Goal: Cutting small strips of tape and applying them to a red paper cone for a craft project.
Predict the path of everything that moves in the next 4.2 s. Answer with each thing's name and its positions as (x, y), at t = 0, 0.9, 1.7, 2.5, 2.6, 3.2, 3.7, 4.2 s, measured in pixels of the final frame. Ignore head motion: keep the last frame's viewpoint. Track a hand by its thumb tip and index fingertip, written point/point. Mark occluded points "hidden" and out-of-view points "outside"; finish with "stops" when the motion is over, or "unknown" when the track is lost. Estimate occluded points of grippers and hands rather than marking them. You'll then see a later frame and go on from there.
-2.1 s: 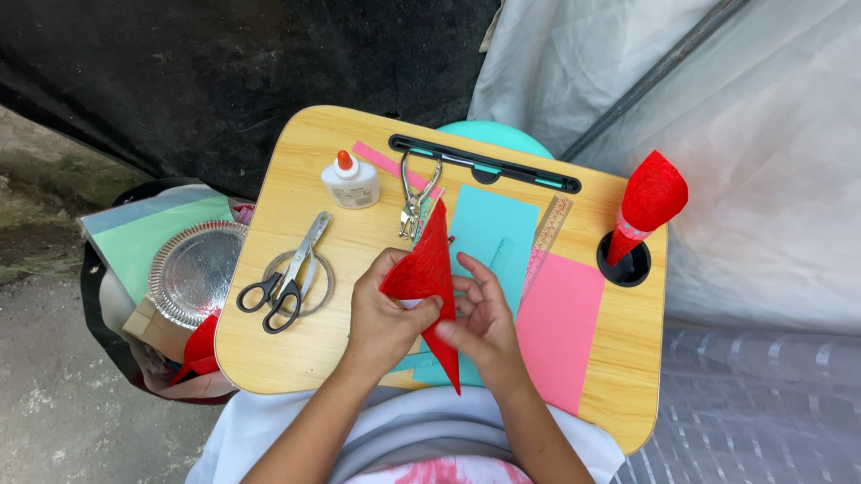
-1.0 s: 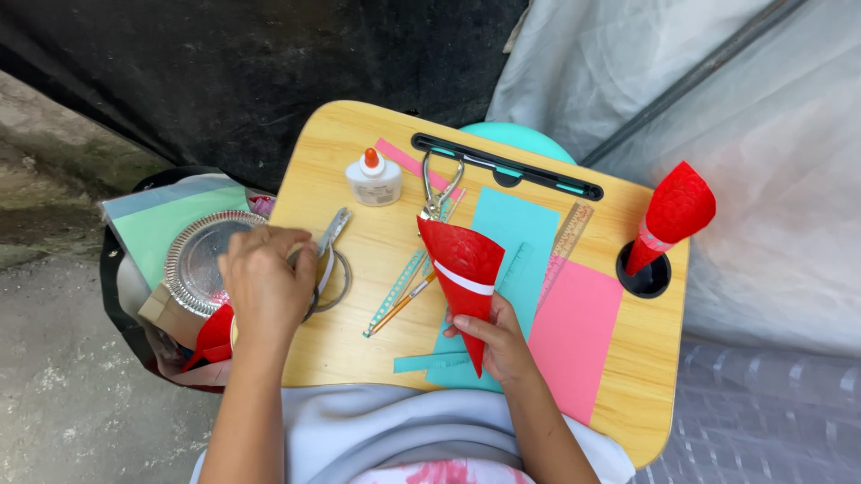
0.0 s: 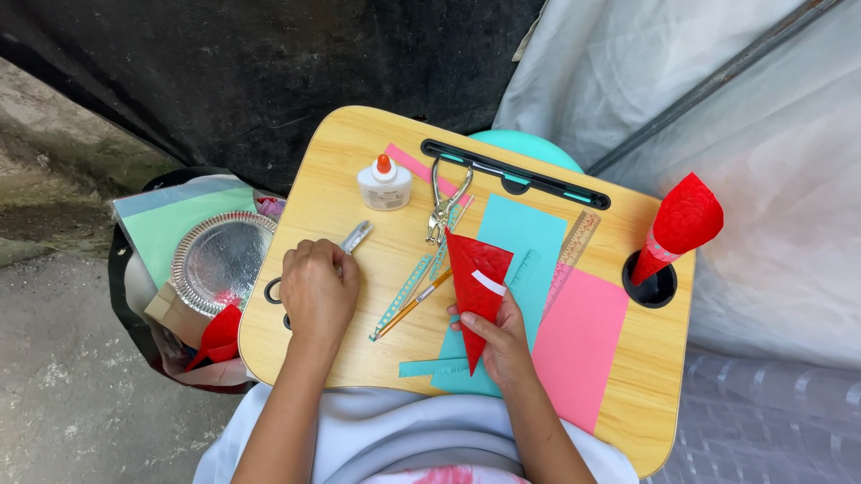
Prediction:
red paper cone: (476, 288) (471, 297) (465, 316) (466, 334) (469, 328) (501, 346) stops
white tape strip: hidden (322, 194) (362, 207) (404, 214) (423, 238) (458, 317) (469, 311) (470, 312)
left hand: (344, 264)/(339, 268) (404, 301)/(347, 206) (451, 297)/(386, 198) (442, 280)/(428, 228) (419, 274)/(410, 258) (431, 326)/(409, 327) (437, 322)/(418, 325) (437, 324)/(418, 327)
right hand: (463, 315)/(475, 280) (469, 321)/(465, 283) (470, 332)/(452, 298) (471, 332)/(477, 329) (471, 325)/(476, 318) (480, 332)/(477, 311) (482, 329)/(484, 312) (482, 329)/(484, 314)

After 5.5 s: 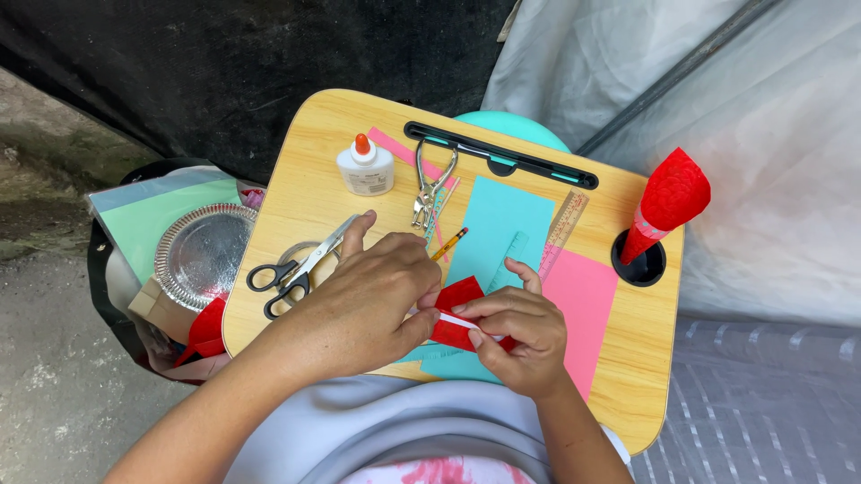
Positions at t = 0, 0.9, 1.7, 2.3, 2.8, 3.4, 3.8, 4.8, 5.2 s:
red paper cone: (460, 317) (466, 302) (467, 292) (467, 291) (444, 318) (441, 336) (442, 340) (454, 307) (440, 306)
white tape strip: (455, 320) (453, 308) (452, 311) (450, 312) (424, 271) (410, 273) (417, 270) (486, 223) (469, 230)
left hand: (425, 316)/(409, 325) (430, 301)/(426, 292) (435, 304)/(431, 292) (435, 305)/(430, 286) (414, 261)/(383, 206) (439, 311)/(428, 312) (444, 316)/(437, 303) (291, 304)/(282, 275) (287, 305)/(274, 273)
right hand: (470, 334)/(480, 347) (448, 315)/(470, 337) (455, 316)/(462, 339) (454, 316)/(463, 341) (454, 325)/(470, 343) (453, 322)/(459, 348) (458, 316)/(448, 323) (497, 254)/(494, 252) (470, 267)/(476, 247)

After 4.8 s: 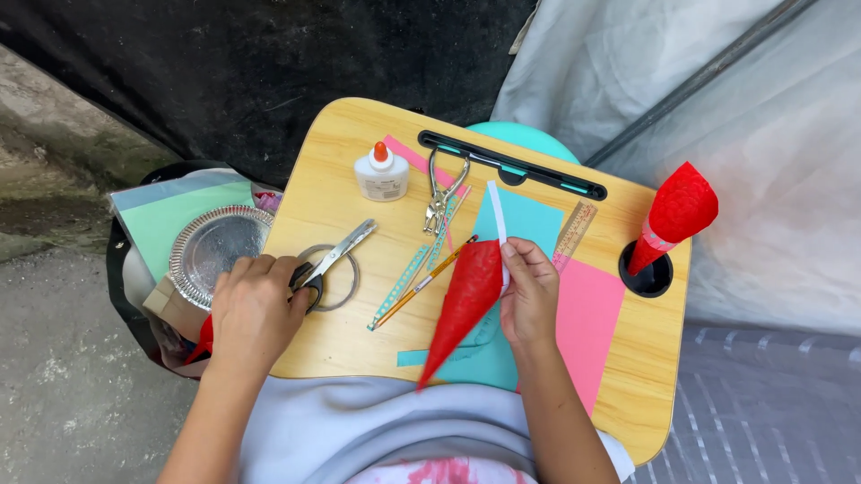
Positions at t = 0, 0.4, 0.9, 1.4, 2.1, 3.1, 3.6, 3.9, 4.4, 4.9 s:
red paper cone: (465, 298) (450, 299) (455, 301) (465, 317) (470, 314) (479, 321) (478, 308) (450, 305) stops
black-handled scissors: (312, 274) (305, 272) (373, 304) (425, 314) (430, 312) (430, 313) (400, 301) (397, 304) (407, 321) (337, 302)
white tape strip: (498, 215) (480, 222) (474, 231) (449, 254) (458, 255) (451, 253) (431, 246) (431, 249) (446, 271) (465, 250)
left hand: (304, 294)/(294, 265) (299, 295)/(287, 264) (347, 338)/(349, 286) (390, 355)/(402, 300) (397, 354)/(408, 300) (396, 348)/(407, 305) (372, 337)/(378, 290) (370, 329)/(378, 279) (383, 337)/(386, 291) (330, 321)/(312, 285)
right hand: (508, 246)/(505, 244) (481, 260)/(487, 240) (493, 271)/(489, 262) (480, 296)/(479, 289) (480, 301)/(479, 291) (479, 293)/(479, 291) (507, 272)/(498, 268) (526, 259)/(550, 222) (462, 280)/(457, 276) (460, 272)/(464, 273)

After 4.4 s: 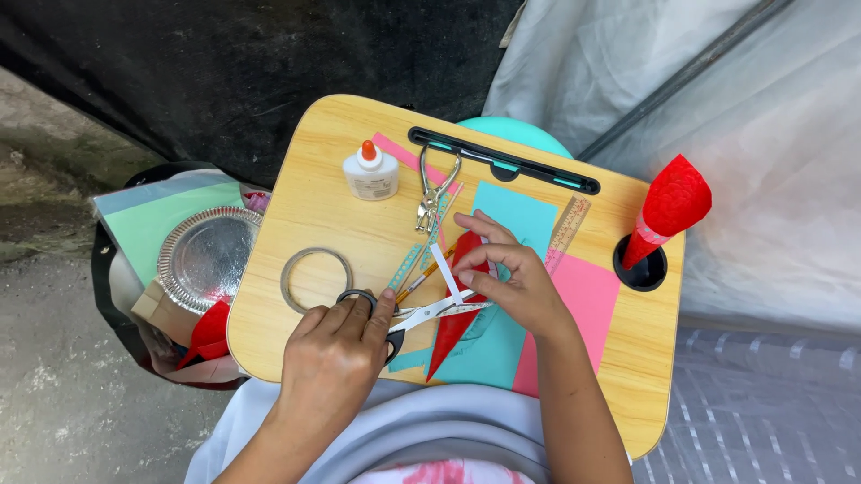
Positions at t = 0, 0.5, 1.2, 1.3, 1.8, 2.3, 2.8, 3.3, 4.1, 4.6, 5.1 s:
red paper cone: (455, 312) (455, 312) (455, 312) (455, 312) (455, 312) (455, 312) (441, 312) (441, 338) (461, 335) stops
black-handled scissors: (404, 321) (336, 304) (297, 281) (302, 293) stops
white tape strip: (445, 272) (463, 250) (462, 256) (459, 260) (465, 268) (439, 262) (448, 303) (461, 318) stops
left hand: (383, 339)/(385, 293) (331, 323)/(312, 288) (296, 302)/(294, 289) (347, 302)/(337, 276) (437, 284)/(435, 281) (411, 285)/(411, 288) (427, 311)/(409, 316) (443, 327)/(422, 335) (438, 338)/(421, 345) stops
right hand: (462, 280)/(456, 277) (460, 273)/(463, 273) (470, 299)/(452, 267) (467, 305)/(448, 273) (459, 316)/(445, 280) (504, 250)/(498, 242) (472, 277)/(464, 269) (480, 299)/(475, 287) (473, 312)/(480, 297) (472, 316)/(484, 299) (468, 318)/(484, 302)

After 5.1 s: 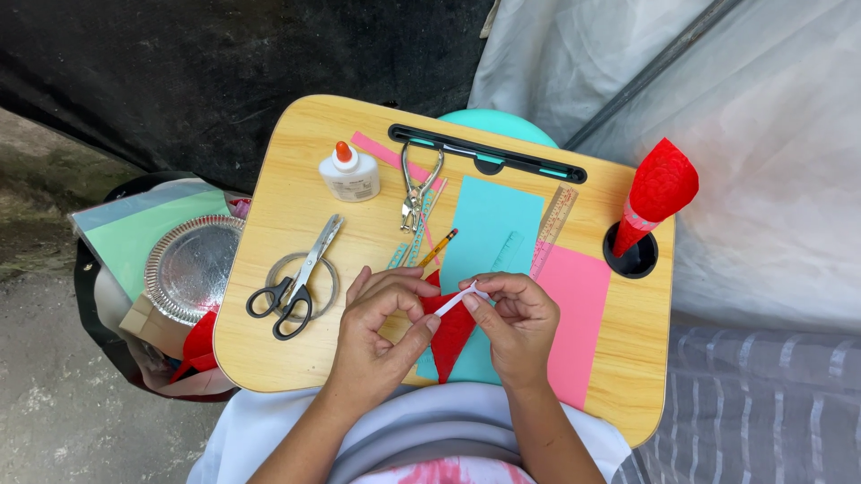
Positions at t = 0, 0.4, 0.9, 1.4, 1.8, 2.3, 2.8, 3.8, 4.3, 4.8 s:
red paper cone: (449, 329) (451, 330) (450, 333) (446, 334) (448, 332) (447, 333) (448, 336) (442, 346) (430, 348) (434, 330)
white tape strip: (455, 301) (456, 301) (461, 302) (463, 304) (463, 304) (462, 307) (465, 309) (484, 310) (477, 300) (471, 318)
left hand: (434, 327)/(417, 335) (436, 327)/(418, 335) (437, 326)/(419, 332) (435, 323)/(420, 330) (435, 323)/(420, 330) (436, 324)/(421, 330) (438, 325)/(424, 333) (447, 323)/(438, 316) (439, 312)/(461, 290) (452, 322)/(451, 318)
right hand: (467, 305)/(483, 289) (472, 300)/(485, 290) (476, 298)/(489, 271) (480, 301)/(497, 270) (480, 301)/(498, 274) (481, 300)/(496, 272) (469, 308)/(482, 266) (463, 319)/(478, 263) (488, 299)/(500, 264) (462, 331)/(466, 307)

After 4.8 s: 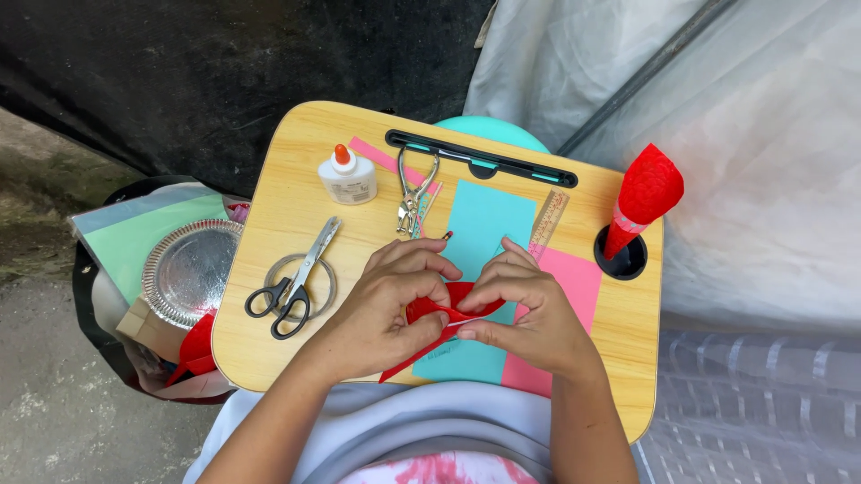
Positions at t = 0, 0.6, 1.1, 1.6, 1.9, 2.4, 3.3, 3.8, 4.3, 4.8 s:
red paper cone: (433, 323) (424, 348) (428, 350) (432, 349) (428, 354) (428, 351) (418, 340) (426, 318) (455, 305) (461, 305)
white tape strip: (464, 321) (460, 313) (475, 310) (459, 305) (463, 304) (462, 298) hidden hidden hidden (505, 277)
left hand: (446, 324)/(445, 320) (450, 323)/(446, 322) (451, 326)/(449, 321) (440, 303)/(444, 313) (422, 306)/(425, 313) (429, 305)/(432, 305) (431, 322)/(438, 267) (431, 307)/(428, 257) (354, 268)/(349, 244) (321, 274)/(321, 256)
right hand: (455, 334)/(460, 311) (461, 316)/(470, 319) (457, 321)/(465, 310) (467, 307)/(470, 311) (476, 312)/(480, 300) (471, 309)/(474, 297) (449, 299)/(446, 303) (463, 297)/(455, 301) (500, 273)/(501, 283) (516, 261)/(510, 251)

